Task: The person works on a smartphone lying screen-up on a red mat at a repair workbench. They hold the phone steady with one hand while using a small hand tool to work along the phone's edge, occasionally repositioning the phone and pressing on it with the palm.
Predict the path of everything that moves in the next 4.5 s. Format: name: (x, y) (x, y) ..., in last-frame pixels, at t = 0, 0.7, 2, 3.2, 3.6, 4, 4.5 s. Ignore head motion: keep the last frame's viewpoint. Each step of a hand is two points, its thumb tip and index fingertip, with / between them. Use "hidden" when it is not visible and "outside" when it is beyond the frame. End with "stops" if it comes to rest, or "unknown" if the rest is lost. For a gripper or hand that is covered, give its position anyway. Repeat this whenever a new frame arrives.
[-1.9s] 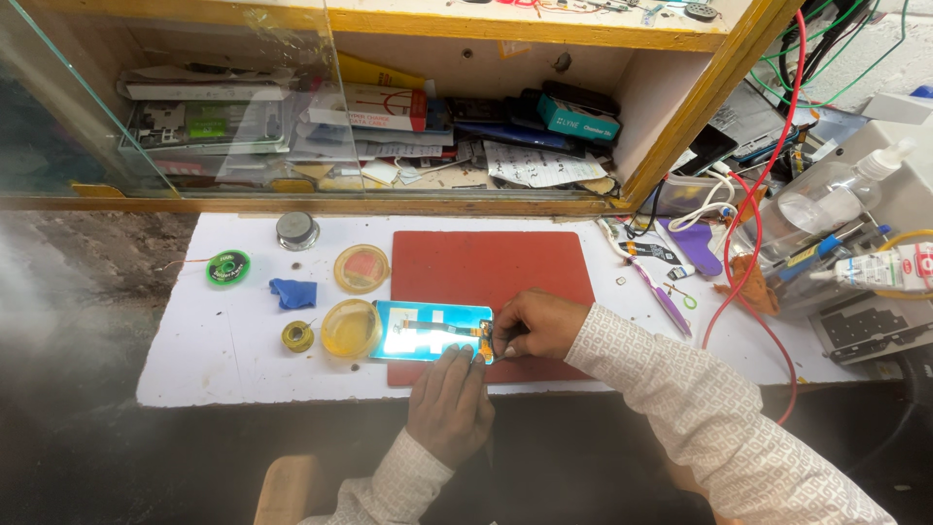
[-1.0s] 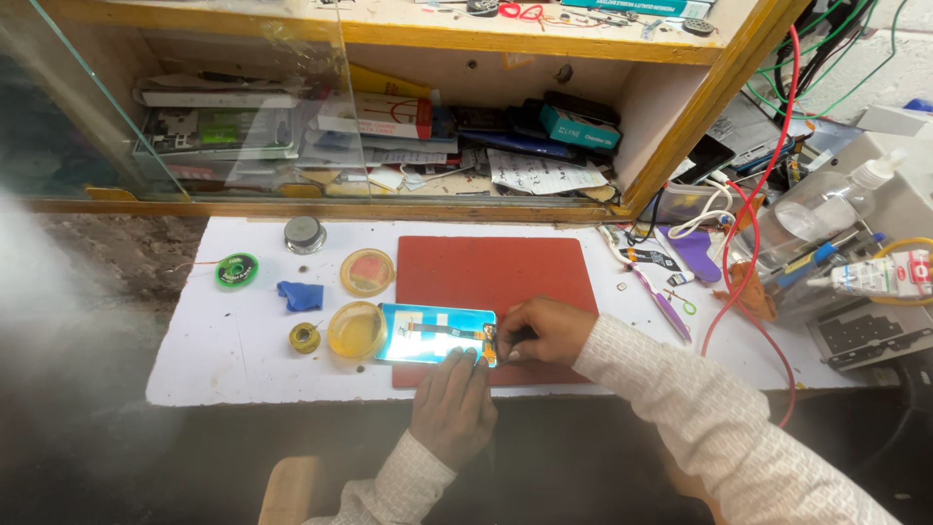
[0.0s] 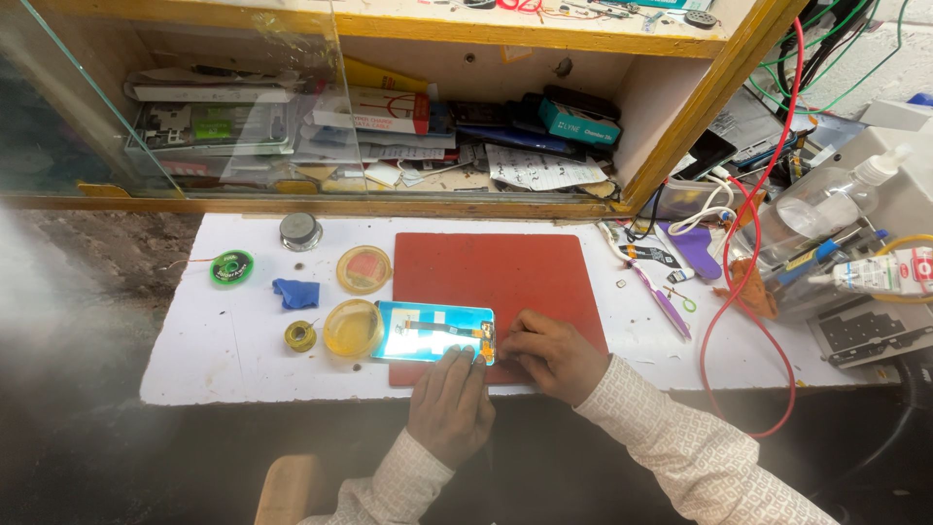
small thin blade tool: (497, 353) (493, 334) (497, 353) (501, 371) stops
right hand: (522, 361)/(506, 356) (521, 354)/(508, 354) (520, 358)/(509, 354) (511, 374)/(507, 368) stops

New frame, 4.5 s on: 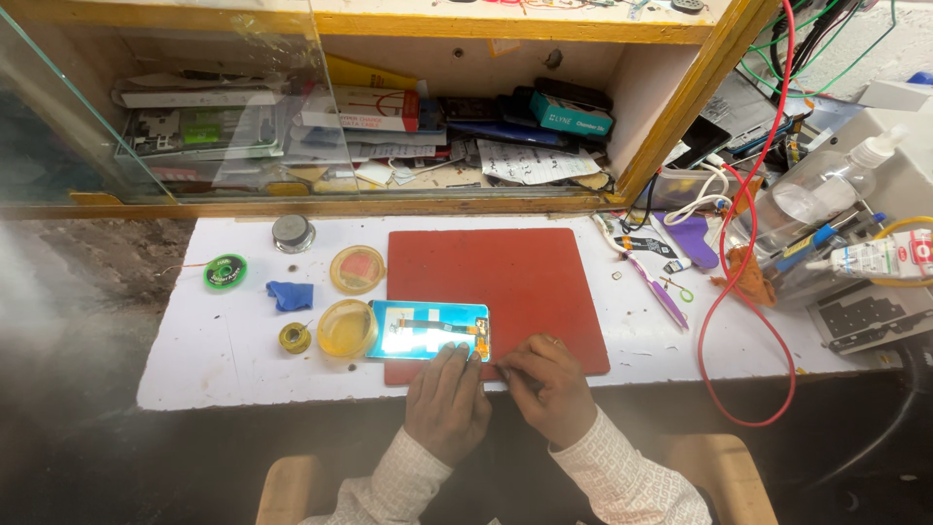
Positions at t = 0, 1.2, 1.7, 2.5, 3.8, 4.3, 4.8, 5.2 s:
small thin blade tool: (496, 365) (496, 356) (495, 361) (496, 345) (493, 326) (492, 314) stops
right hand: (510, 371)/(504, 365) (510, 360)/(504, 354) (511, 363)/(505, 359) (508, 347)/(505, 340) (507, 332)/(502, 325) (502, 315)/(499, 311) stops

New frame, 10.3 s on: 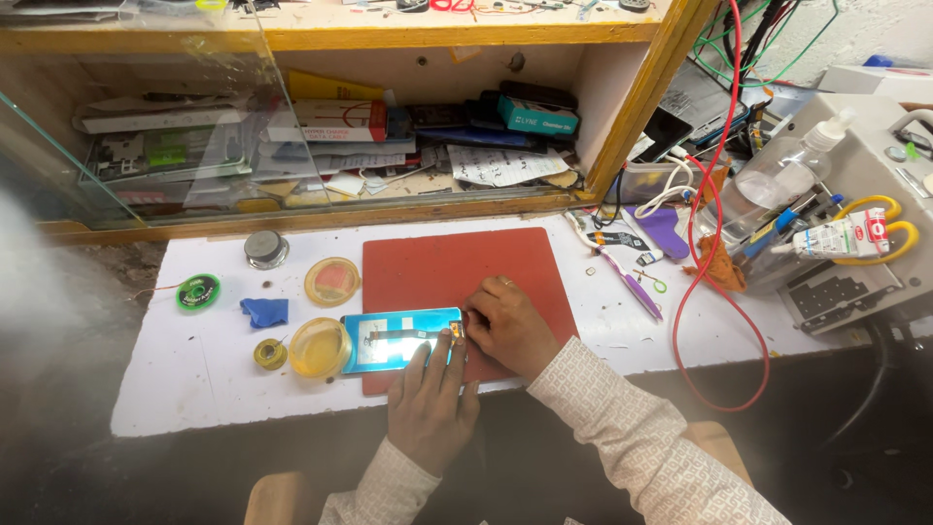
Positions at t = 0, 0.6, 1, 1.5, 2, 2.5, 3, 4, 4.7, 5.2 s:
blue smartphone display panel: (401, 340) (401, 339) (401, 339) (428, 351) (428, 351) (428, 351) (428, 351) (428, 351) (428, 351) (400, 340)
small thin blade tool: (464, 311) (464, 309) (474, 297) (479, 282) (475, 285) (476, 283) (474, 284) (473, 283) (470, 287) (463, 322)
left hand: (472, 382)/(457, 338) (471, 383)/(455, 337) (473, 382)/(457, 337) (444, 296)/(438, 291) (441, 310)/(432, 290) (436, 298)/(436, 298) (445, 313)/(435, 307) (439, 313)/(436, 308) (431, 313)/(431, 303) (472, 384)/(451, 323)
right hand: (471, 318)/(470, 310) (469, 318)/(471, 312) (480, 301)/(480, 295) (486, 285)/(485, 280) (482, 288)/(481, 282) (484, 287)/(482, 280) (481, 287)/(480, 281) (479, 287)/(479, 282) (477, 290)/(475, 285) (472, 325)/(468, 317)

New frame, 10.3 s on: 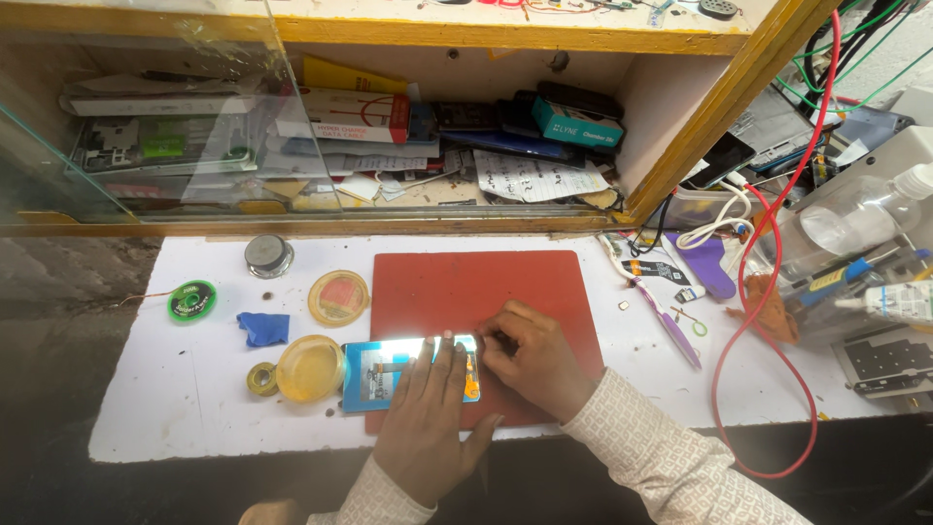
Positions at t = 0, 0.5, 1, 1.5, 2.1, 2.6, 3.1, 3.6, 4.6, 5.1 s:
small thin blade tool: (480, 335) (480, 340) (479, 340) (478, 340) (481, 340) (480, 339) (484, 353) (486, 359) (484, 349) (485, 359)
right hand: (487, 340)/(484, 335) (486, 346)/(485, 340) (485, 348)/(485, 341) (486, 348)/(485, 340) (487, 347)/(483, 341) (489, 346)/(484, 339) (495, 360)/(488, 352) (499, 365)/(491, 356) (495, 356)/(489, 346) (495, 366)/(485, 360)

